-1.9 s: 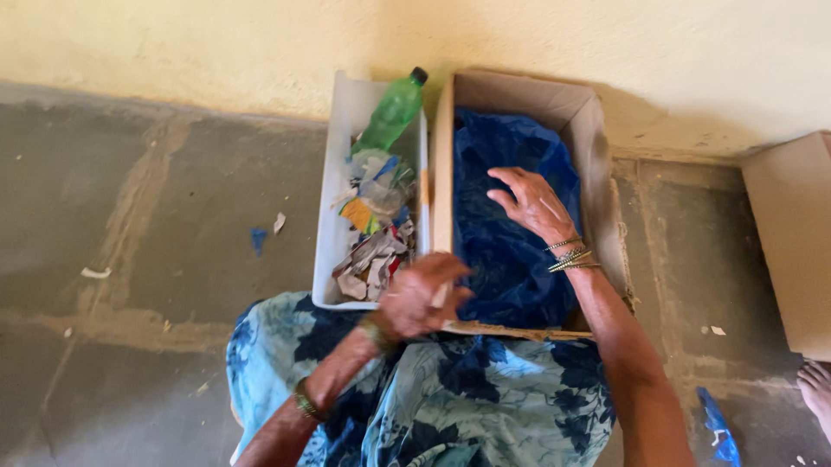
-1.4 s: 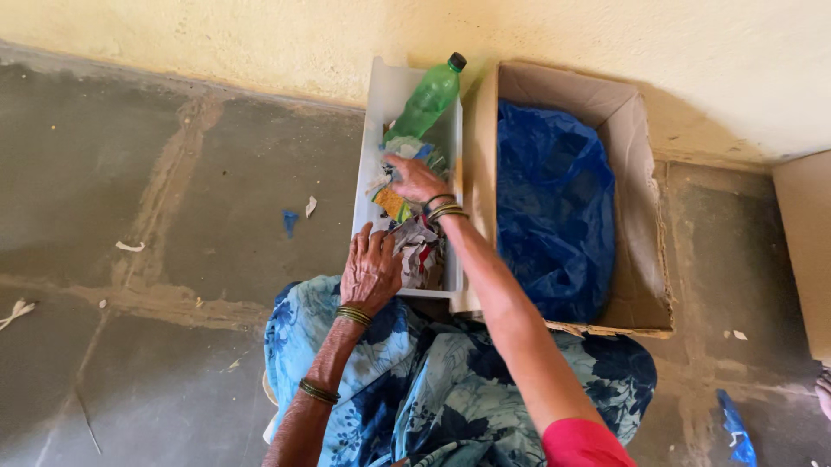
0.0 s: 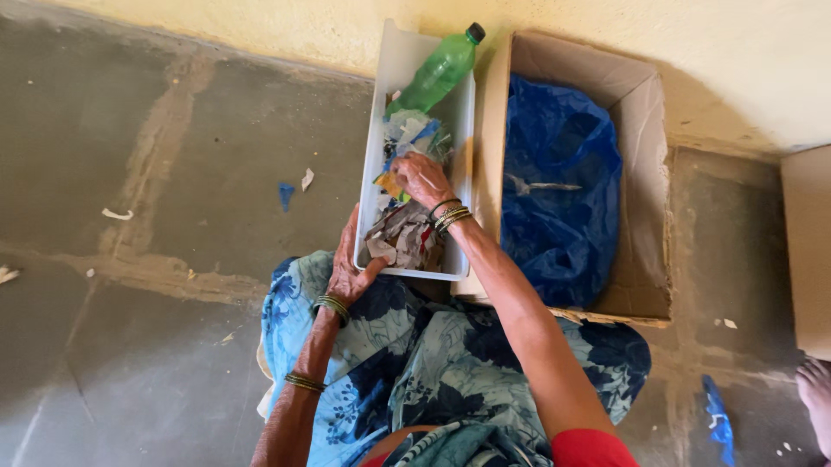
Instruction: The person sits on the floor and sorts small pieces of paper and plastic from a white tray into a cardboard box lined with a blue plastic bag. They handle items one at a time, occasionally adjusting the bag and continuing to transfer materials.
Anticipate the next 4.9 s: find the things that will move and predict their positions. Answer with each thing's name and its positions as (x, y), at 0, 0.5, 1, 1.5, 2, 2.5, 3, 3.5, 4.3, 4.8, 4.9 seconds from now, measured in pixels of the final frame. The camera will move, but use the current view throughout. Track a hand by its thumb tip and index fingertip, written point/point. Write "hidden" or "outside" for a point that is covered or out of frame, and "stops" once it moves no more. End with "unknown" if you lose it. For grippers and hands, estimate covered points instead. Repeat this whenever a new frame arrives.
orange and yellow wrapper: (391, 187) (544, 189) (539, 243) stops
translucent plastic square: hidden (417, 164) (417, 164) (409, 171) (482, 108) (540, 164) stops
right hand: (393, 177)/(393, 166) (573, 187)/(575, 179) (481, 168)/(485, 156) (415, 163)/(416, 160) (508, 105)/(508, 108) (582, 126)/(587, 121) (427, 181)/(430, 187) (435, 179)/(438, 183) (553, 148)/(554, 131) (406, 192)/(395, 188) (407, 195)/(405, 195)

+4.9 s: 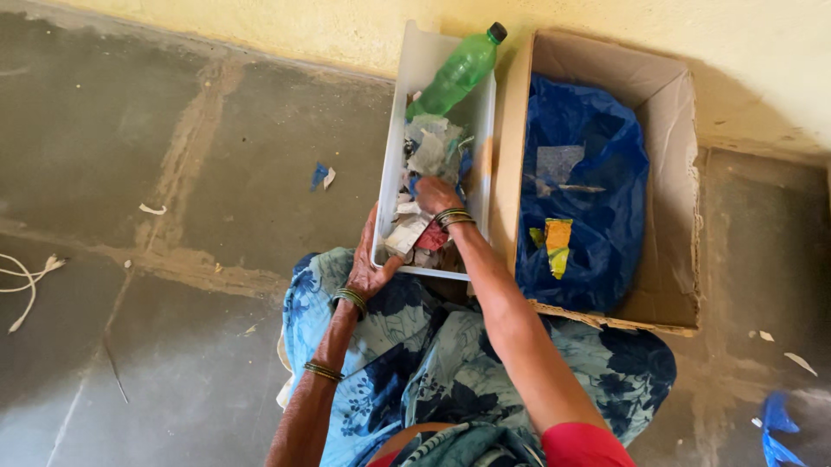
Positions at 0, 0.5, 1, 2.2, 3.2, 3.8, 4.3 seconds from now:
blue plastic scrap: (414, 183) (526, 90) hidden hidden hidden hidden hidden
cloudy plastic piece: (428, 152) (428, 152) (428, 152) (520, 89) (569, 143) stops
blue plastic strip: (465, 165) (465, 165) (465, 165) (465, 165) (463, 174) (562, 136) hidden
right hand: (425, 194)/(423, 194) (526, 111)/(523, 99) (581, 139)/(578, 124) (524, 99)/(530, 97) (452, 174)/(453, 184) (571, 147)/(579, 123) (463, 128)/(469, 113)

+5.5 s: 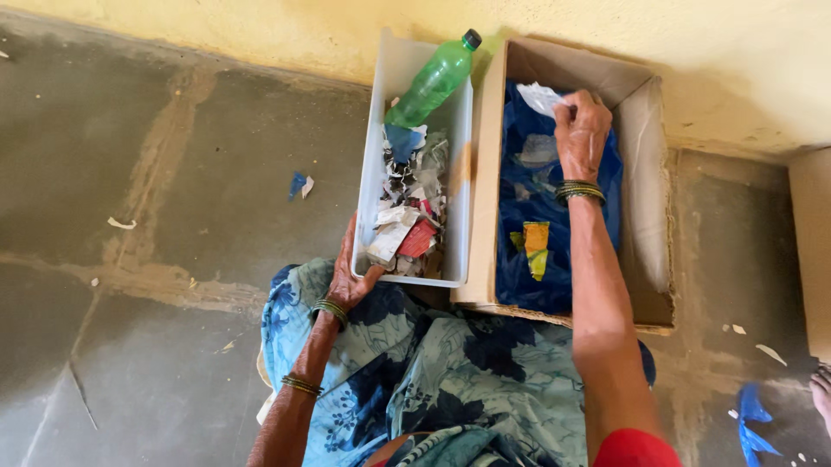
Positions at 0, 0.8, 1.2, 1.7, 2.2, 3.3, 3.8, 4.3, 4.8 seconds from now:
crinkled clear plastic piece: (541, 99) (526, 160) stops
small clear plastic scrap: (436, 145) (433, 146) (441, 119) (545, 145) (545, 145) hidden hidden hidden hidden
blue and white wrapper scrap: hidden hidden hidden hidden (423, 147) (519, 111) hidden hidden hidden
right hand: (556, 105)/(563, 106) (437, 128)/(446, 133) (469, 138)/(458, 121) (560, 162)/(562, 130) (431, 160)/(430, 150) (535, 123)/(535, 123) (426, 150)/(428, 148) (417, 159)/(413, 149) (566, 117)/(558, 108)

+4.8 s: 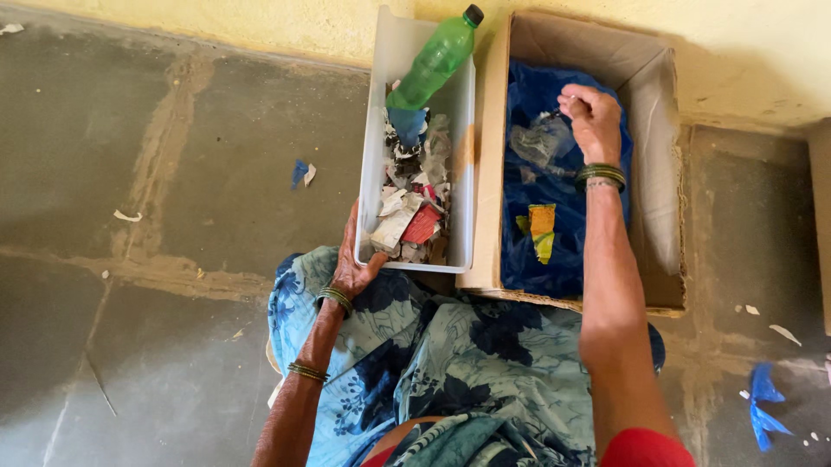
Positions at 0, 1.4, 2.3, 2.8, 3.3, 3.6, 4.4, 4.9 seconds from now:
black and white wrapper scrap: (406, 156) (402, 142) (595, 101) (560, 111) hidden hidden hidden hidden
printed paper piece: hidden hidden hidden hidden hidden (415, 205) (552, 218) (540, 220)
right hand: (570, 97)/(562, 88) (423, 136)/(421, 136) (609, 102)/(608, 89) (599, 108)/(588, 92) (431, 218)/(432, 215) (420, 204)/(427, 209) (583, 219)/(593, 219) (430, 173)/(429, 166)

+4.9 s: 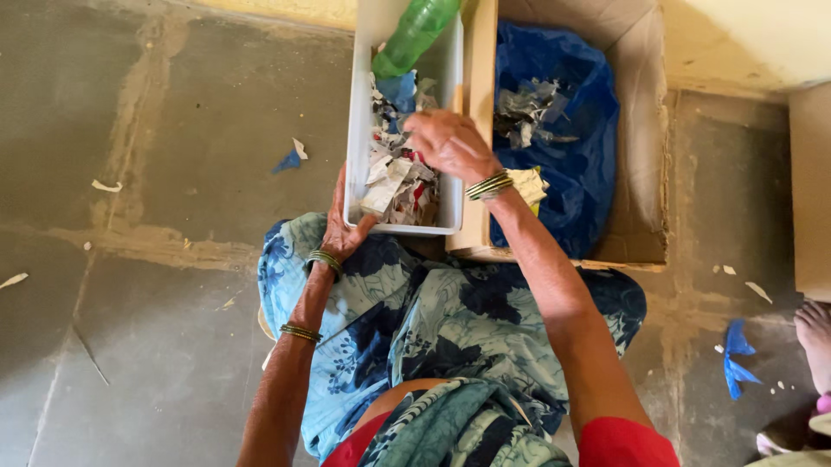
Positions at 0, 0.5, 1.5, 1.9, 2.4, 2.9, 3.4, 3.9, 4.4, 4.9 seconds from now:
blue plastic bag: (556, 137) (544, 136) (538, 142) (540, 138) (543, 139) (551, 136) stops
white paper piece: hidden hidden hidden hidden hidden (393, 164) (373, 163) (389, 145) (552, 159) (522, 178)
left hand: (378, 216)/(346, 163) (450, 202)/(452, 153) (497, 213)/(505, 185) (537, 237)/(540, 234) (560, 245)/(535, 228) (352, 164)/(316, 127) (356, 196)/(337, 165) (355, 198)/(337, 168) (369, 203)/(340, 165) (368, 206)/(340, 162)
right hand: (416, 134)/(415, 128) (565, 160)/(567, 138) (589, 229)/(578, 213) (581, 217)/(566, 208) (584, 220)/(566, 213) (528, 146)/(523, 135) (385, 160)/(380, 157) (410, 137)/(405, 135) (574, 147)/(574, 147) (412, 160)/(400, 149)

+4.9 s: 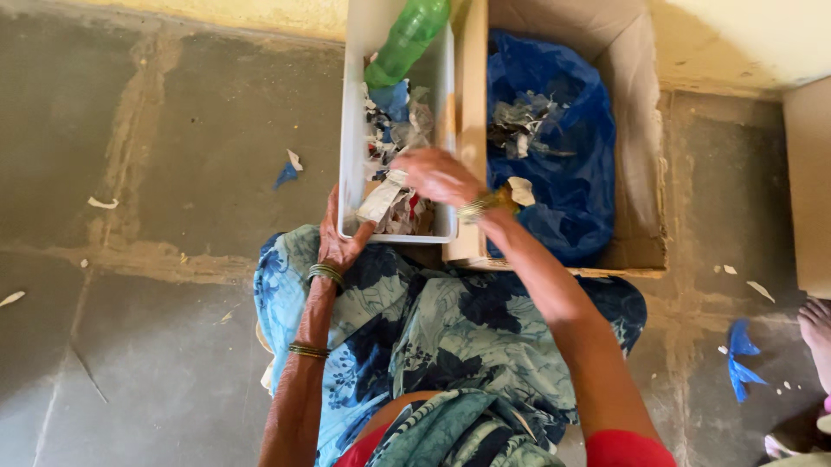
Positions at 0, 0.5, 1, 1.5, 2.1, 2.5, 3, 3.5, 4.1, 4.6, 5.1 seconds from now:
red and white carton piece: (379, 200) (379, 190) (537, 127) (549, 180) stops
torn off-white paper scrap: hidden hidden hidden hidden (402, 177) (414, 154) (545, 194) stops
red and white paper scrap: hidden hidden hidden hidden hidden hidden (414, 170) (407, 166) (420, 184) (451, 182) (439, 192)
left hand: (371, 224)/(343, 181) (366, 224)/(341, 180) (370, 222)/(344, 179) (371, 224)/(346, 180) (370, 225)/(343, 180) (371, 225)/(347, 180) (373, 226)/(349, 179) (371, 224)/(345, 180) (372, 225)/(347, 180) (372, 225)/(347, 181) (390, 223)/(335, 171)
right hand: (414, 176)/(401, 165) (395, 174)/(402, 180) (560, 142)/(561, 135) (572, 142)/(573, 138) (403, 186)/(404, 191) (432, 149)/(436, 153) (550, 163)/(556, 157) (409, 181)/(413, 185) (432, 183)/(443, 178) (462, 186)/(474, 174) (449, 197)/(463, 188)

